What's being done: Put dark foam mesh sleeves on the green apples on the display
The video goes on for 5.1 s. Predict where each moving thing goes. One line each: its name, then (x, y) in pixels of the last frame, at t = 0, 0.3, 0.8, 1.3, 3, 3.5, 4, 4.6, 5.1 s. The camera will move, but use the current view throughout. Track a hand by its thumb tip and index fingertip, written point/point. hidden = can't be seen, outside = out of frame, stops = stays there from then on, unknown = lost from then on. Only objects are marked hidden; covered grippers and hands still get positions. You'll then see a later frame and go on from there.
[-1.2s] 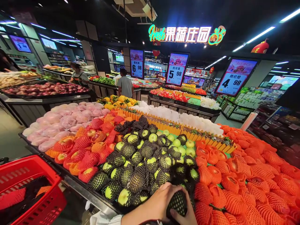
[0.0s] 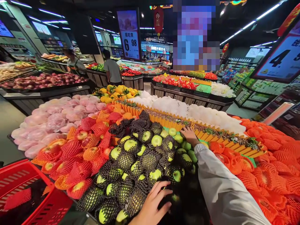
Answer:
green apple in dark mesh sleeve: hidden hidden hidden hidden (185, 138) (181, 134) (184, 137) stops
left hand: (168, 204)/(172, 194) (170, 199)/(174, 190) (168, 195)/(172, 188) (166, 193)/(171, 187) outside unknown
right hand: (186, 137)/(181, 131) (181, 143)/(178, 135) (181, 145)/(177, 136) (181, 143)/(178, 135) (187, 129)/(186, 129) (183, 127)/(184, 126) (185, 139)/(183, 134) outside/(159, 224) outside

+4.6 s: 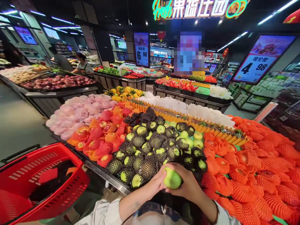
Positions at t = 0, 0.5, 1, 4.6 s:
green apple: (172, 178) (196, 203) (188, 189) hidden
dark foam mesh sleeve: hidden (142, 123) (139, 117) hidden
left hand: (165, 171)/(173, 165) (146, 123)/(146, 124) (143, 116)/(142, 114) unknown
right hand: (167, 191)/(165, 166) (207, 212)/(198, 186) (193, 197)/(188, 177) unknown

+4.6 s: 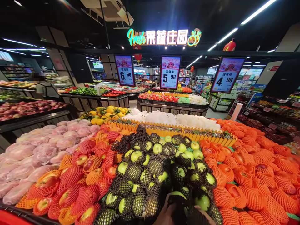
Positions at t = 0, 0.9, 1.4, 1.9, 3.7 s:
green apple: hidden hidden (179, 213) hidden outside
dark foam mesh sleeve: hidden hidden (176, 209) (179, 223) outside

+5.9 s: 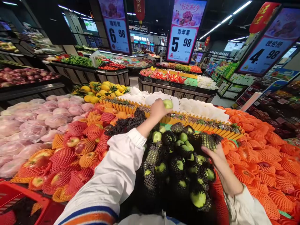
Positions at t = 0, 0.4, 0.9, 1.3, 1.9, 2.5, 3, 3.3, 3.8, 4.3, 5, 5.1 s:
green apple: (209, 142) (170, 122) (163, 127) (167, 126) stops
dark foam mesh sleeve: (209, 142) (169, 120) (164, 125) stops
green apple: (167, 105) (123, 137) (119, 153) (139, 167) (170, 191) (171, 193) (167, 195) (164, 193) (164, 191) (164, 197) (166, 205) (167, 207)
dark foam mesh sleeve: hidden hidden hidden hidden hidden hidden hidden hidden (148, 178) (154, 181) (150, 189) (152, 195)
left hand: (171, 109)/(162, 103) (130, 146)/(115, 129) (123, 161)/(111, 148) (138, 179)/(138, 157) (135, 152)/(135, 146) (107, 141)/(104, 135) (144, 177)/(143, 169) (145, 174)/(146, 170) (150, 182)/(150, 172) (156, 187)/(157, 175) (156, 189)/(151, 190) (157, 196)/(151, 194)
right hand: (200, 146)/(205, 138) (169, 126)/(171, 117) (167, 126)/(162, 124) (166, 134)/(163, 124) (167, 198)/(170, 178) (165, 198)/(175, 180) (163, 202)/(167, 184) (162, 202)/(162, 182) (162, 197)/(163, 178) (164, 204)/(164, 185) (166, 212)/(166, 191) (170, 211)/(171, 193)

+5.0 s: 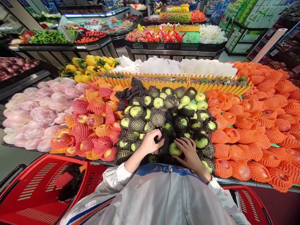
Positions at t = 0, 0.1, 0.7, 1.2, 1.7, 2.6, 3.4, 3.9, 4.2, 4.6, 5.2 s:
green apple: (175, 149) (176, 149) (175, 148) (175, 148) (175, 148) hidden (178, 153) (177, 154) (176, 150) (178, 149) (189, 147)
dark foam mesh sleeve: (160, 140) (162, 144) (169, 163) (169, 154) (173, 158) (175, 152) (178, 153) (176, 154) (174, 150) (178, 149) (188, 146)
left hand: (165, 139)/(161, 141) (166, 143)/(161, 143) (173, 155)/(168, 155) (173, 144)/(168, 146) (171, 150)/(165, 152) (168, 142)/(170, 142) (172, 141)/(175, 147) unknown
right hand: (175, 154)/(174, 141) (179, 152)/(178, 141) (178, 155)/(177, 153) (177, 150)/(175, 144) (178, 150)/(179, 151) (184, 148)/(182, 151) (185, 149)/(183, 146) (185, 145)/(183, 148) (190, 146)/(185, 142) (172, 159)/(182, 140) (185, 151)/(194, 141)

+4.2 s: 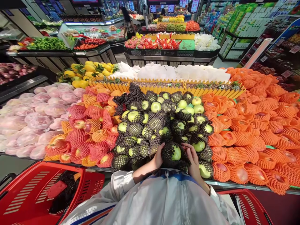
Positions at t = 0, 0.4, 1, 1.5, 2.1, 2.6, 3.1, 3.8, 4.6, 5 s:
green apple: (173, 154) (176, 153) (186, 151) (182, 154) (192, 135) (191, 129) (191, 129) hidden hidden hidden
dark foam mesh sleeve: (171, 154) (176, 153) (185, 150) (182, 154) (192, 135) (191, 129) (191, 129) hidden hidden hidden
dark foam mesh sleeve: hidden hidden hidden hidden hidden (118, 108) (120, 108) (161, 135) (171, 146) (185, 141)
right hand: (187, 150)/(182, 146) (169, 163)/(179, 144) (182, 155)/(191, 145) (176, 161)/(186, 146) (186, 140)/(195, 127) (187, 133)/(193, 124) (188, 132)/(194, 123) (180, 141)/(177, 138) (177, 152)/(176, 157) unknown

